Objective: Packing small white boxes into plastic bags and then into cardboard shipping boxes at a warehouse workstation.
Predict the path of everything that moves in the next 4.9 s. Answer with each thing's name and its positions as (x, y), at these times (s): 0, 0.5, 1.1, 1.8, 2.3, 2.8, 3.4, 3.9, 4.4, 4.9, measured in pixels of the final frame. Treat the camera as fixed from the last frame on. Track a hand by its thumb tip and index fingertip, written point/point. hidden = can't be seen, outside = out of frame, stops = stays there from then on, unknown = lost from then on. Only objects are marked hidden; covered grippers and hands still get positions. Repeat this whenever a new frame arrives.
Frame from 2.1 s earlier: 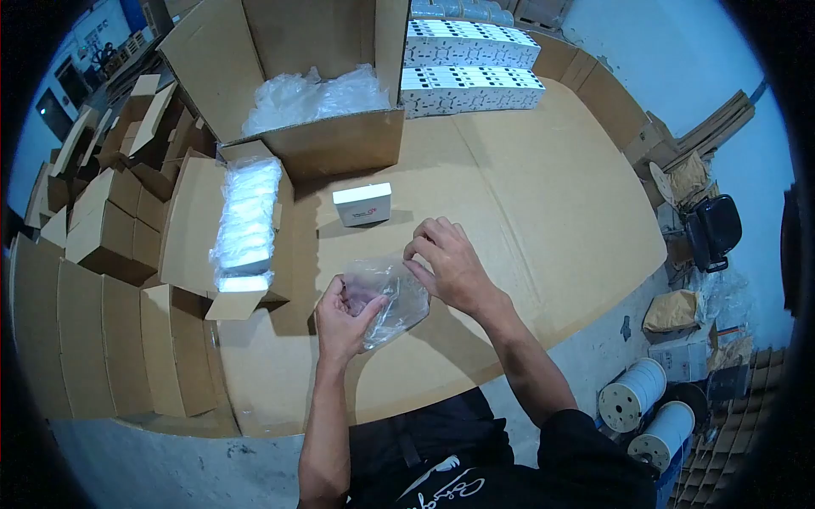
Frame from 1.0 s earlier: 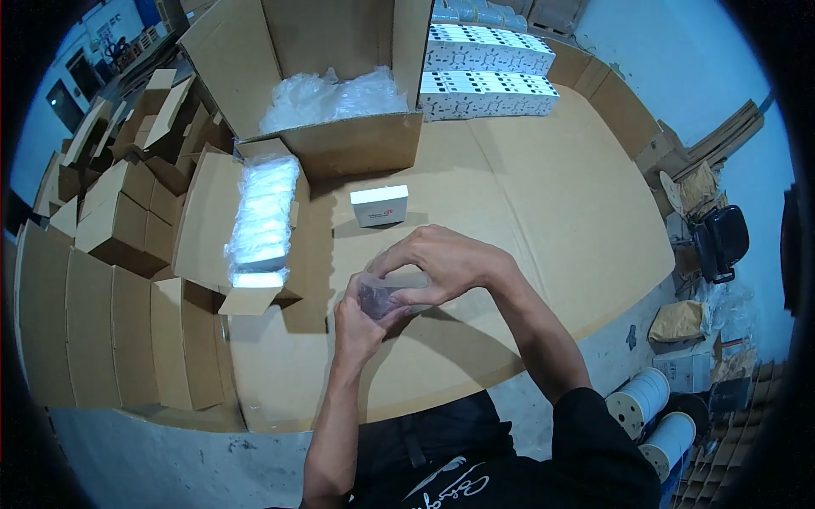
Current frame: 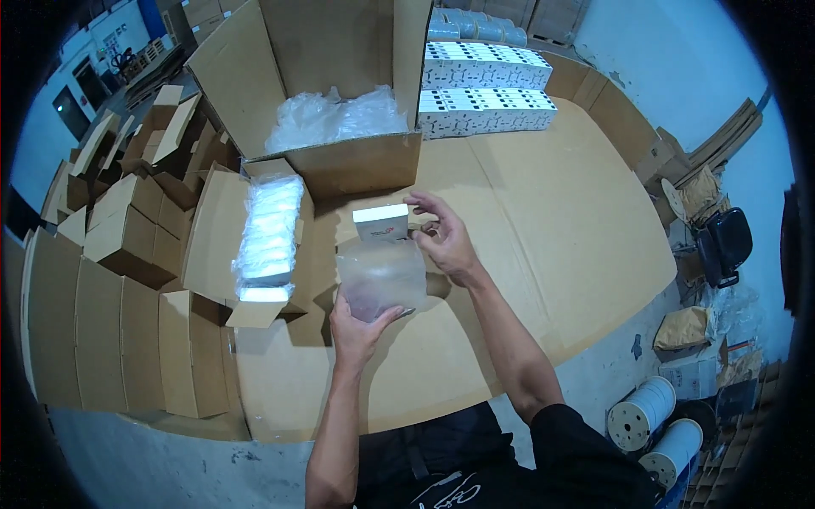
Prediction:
small white box: (381, 223) (414, 220) (393, 211) (391, 260) (383, 265) (394, 293) (394, 280) (391, 285) (387, 285) (395, 285)
left hand: (401, 308)/(365, 277) (401, 299)/(371, 268) (401, 298)/(371, 268) (405, 300)/(376, 270) (375, 274)/(368, 264) (361, 271)/(373, 267) (362, 262)/(358, 240) (381, 284)/(368, 264) (363, 272)/(367, 268) (379, 286)/(378, 276)
right hand: (416, 235)/(412, 197) (437, 222)/(433, 203) (432, 215)/(442, 208) (416, 240)/(422, 234) (404, 266)/(402, 253) (414, 255)/(398, 256) (406, 278)/(411, 235) (400, 294)/(395, 269) (398, 292)/(391, 265) (405, 291)/(397, 273)

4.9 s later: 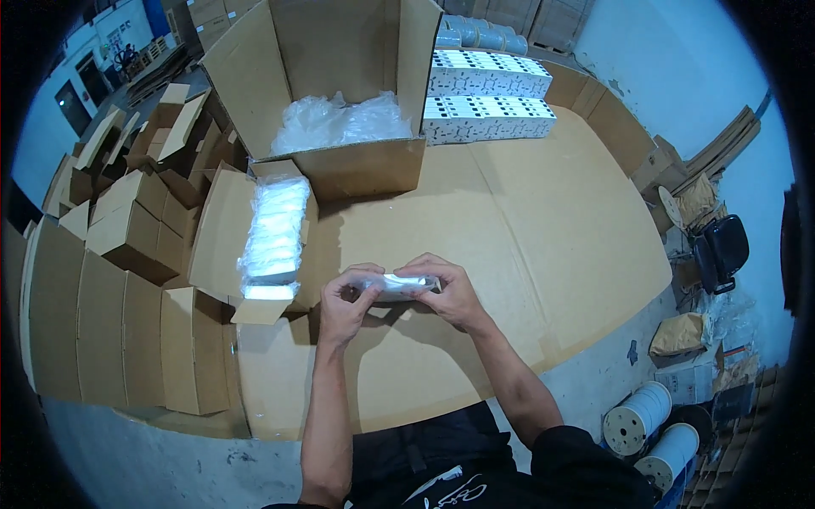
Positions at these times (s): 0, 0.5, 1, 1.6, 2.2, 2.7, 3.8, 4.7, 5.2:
clear plastic bag: (395, 286) (391, 284) (392, 280) (404, 282) (387, 283) (403, 258) (261, 271) (271, 277) (273, 294)
small white box: (397, 286) (392, 285) (396, 282) (404, 283) (388, 283) (407, 257) (263, 272) (272, 278) (274, 296)
left hand: (380, 287)/(379, 277) (377, 276)/(367, 278) (372, 271)/(359, 267) (378, 282)/(388, 270) (386, 287)/(375, 263) (385, 338)/(365, 303) unknown
right hand: (406, 292)/(398, 275) (406, 273)/(423, 279) (406, 294)/(397, 278) (410, 289)/(403, 269) (410, 287)/(400, 267) (433, 266)/(427, 248) (304, 275)/(270, 247) (291, 328)/(267, 277) (435, 292)/(418, 264)

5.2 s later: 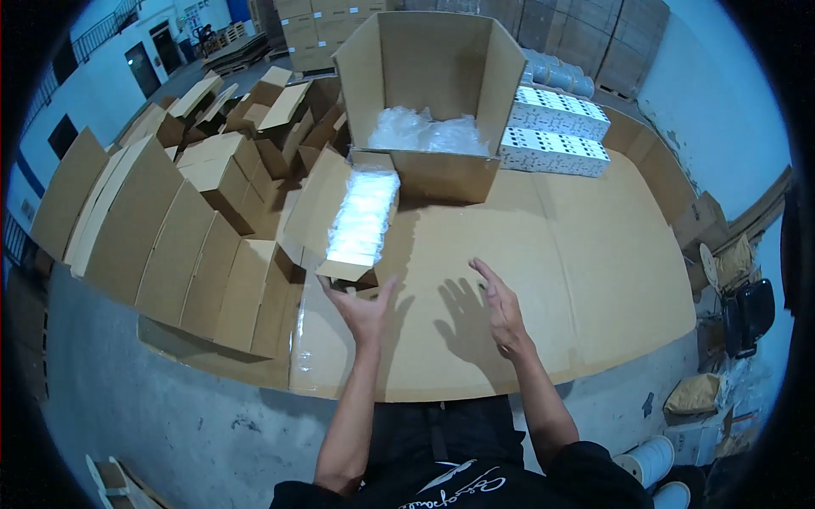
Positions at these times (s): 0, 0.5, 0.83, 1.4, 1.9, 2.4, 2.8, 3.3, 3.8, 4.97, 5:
lidded cardboard shipping box: (359, 223) (365, 243) (441, 297) (464, 298) stops
left hand: (390, 280)/(323, 269) (374, 288)/(346, 269) (398, 332)/(380, 299) (428, 333)/(389, 274) (416, 331)/(402, 294) (411, 337)/(382, 287) (412, 330)/(399, 303) (416, 334)/(405, 309) (410, 330)/(403, 310) (403, 333)/(400, 315) (403, 332)/(400, 315)
right hand: (489, 285)/(477, 263) (509, 339)/(510, 316) (502, 342)/(521, 308) (480, 329)/(515, 313) (476, 332)/(499, 313) (483, 336)/(501, 325) (472, 343)/(480, 333) (472, 344)/(491, 331) (475, 338)/(494, 325) (494, 337)/(505, 328) (494, 336)/(507, 326)

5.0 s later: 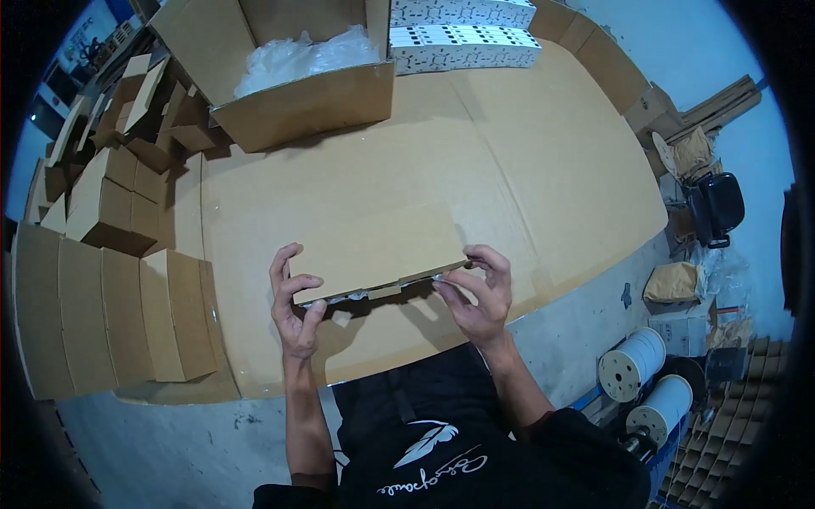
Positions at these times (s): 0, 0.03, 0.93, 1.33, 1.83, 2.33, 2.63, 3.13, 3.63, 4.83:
lidded cardboard shipping box: (376, 255) (376, 254) (376, 261) (376, 259) (376, 252) (378, 253) (377, 251) (238, 207) (119, 321) (135, 313)
left hand: (327, 304)/(318, 284) (326, 303)/(317, 283) (333, 302)/(331, 289) (377, 305)/(359, 286) (374, 295)/(362, 288) (355, 300)/(350, 278) (354, 297)/(333, 257) (255, 271)/(206, 253) (151, 349)/(121, 364) (159, 358)/(142, 411)
right hand: (437, 280)/(447, 269) (437, 279)/(448, 267) (429, 284)/(431, 275) (403, 300)/(399, 292) (394, 292)/(393, 285) (410, 283)/(419, 271) (493, 231)/(488, 215) (496, 228)/(486, 223) (492, 220)/(481, 218) (487, 225)/(479, 226)

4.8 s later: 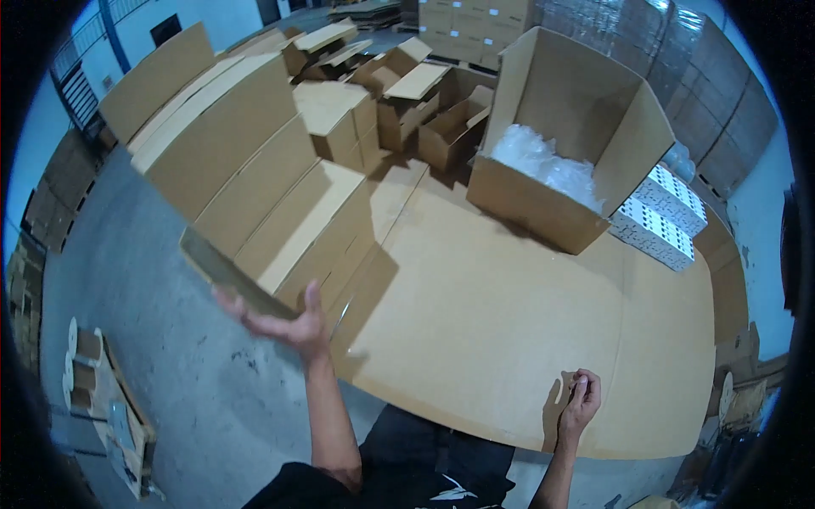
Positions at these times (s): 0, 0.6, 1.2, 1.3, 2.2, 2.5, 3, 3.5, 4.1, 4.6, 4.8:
lidded cardboard shipping box: (391, 71) (380, 70) (371, 78) (376, 77) outside (623, 62) (534, 302) (494, 312) (449, 241) (455, 231) (445, 227)
left hand: (304, 281)/(246, 299) (435, 62)/(415, 48) (407, 95)/(401, 85) (407, 94)/(406, 93) unknown
right hand: (585, 376)/(579, 373) (577, 383)/(572, 383) (569, 381)/(567, 385) (569, 379)/(567, 383) (562, 372)/(562, 367) (552, 362)/(558, 345) (549, 374)/(601, 317) (503, 380)/(510, 368) (450, 305)/(451, 294) (457, 279)/(458, 271) (446, 279)/(448, 269)

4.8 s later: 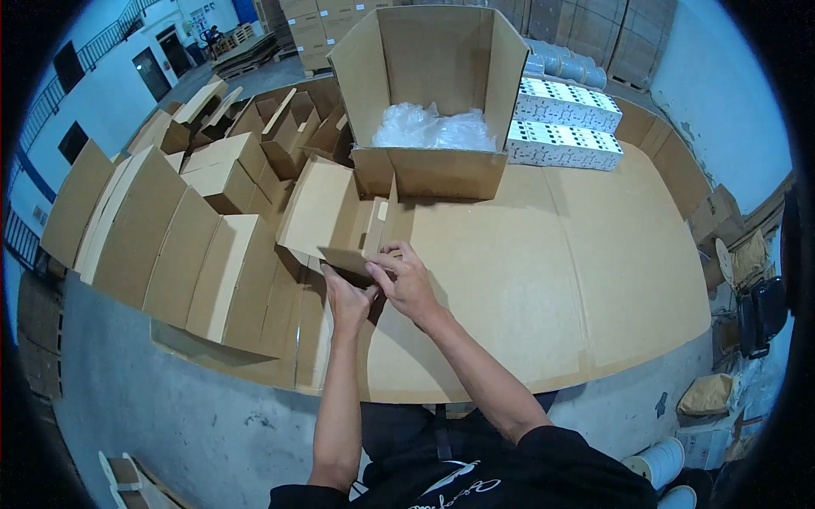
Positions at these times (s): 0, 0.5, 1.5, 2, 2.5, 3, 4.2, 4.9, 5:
small white box: hidden hidden (618, 161) (619, 188) (507, 229) (465, 205) stops
left hand: (381, 281)/(330, 260) (439, 311)/(434, 290) (447, 244)/(448, 230) (450, 243)/(449, 231) (465, 224)/(468, 228) (446, 222)/(440, 201) (444, 127)/(443, 125) (465, 120)/(459, 115) (461, 127)/(453, 119)
right hand: (370, 270)/(370, 261) (467, 287)/(468, 257) (612, 174)/(619, 154) (616, 199)/(621, 187) (508, 237)/(513, 225) (479, 232)/(486, 219) (506, 244)/(509, 219) (499, 242)/(501, 221) (496, 244)/(497, 223)

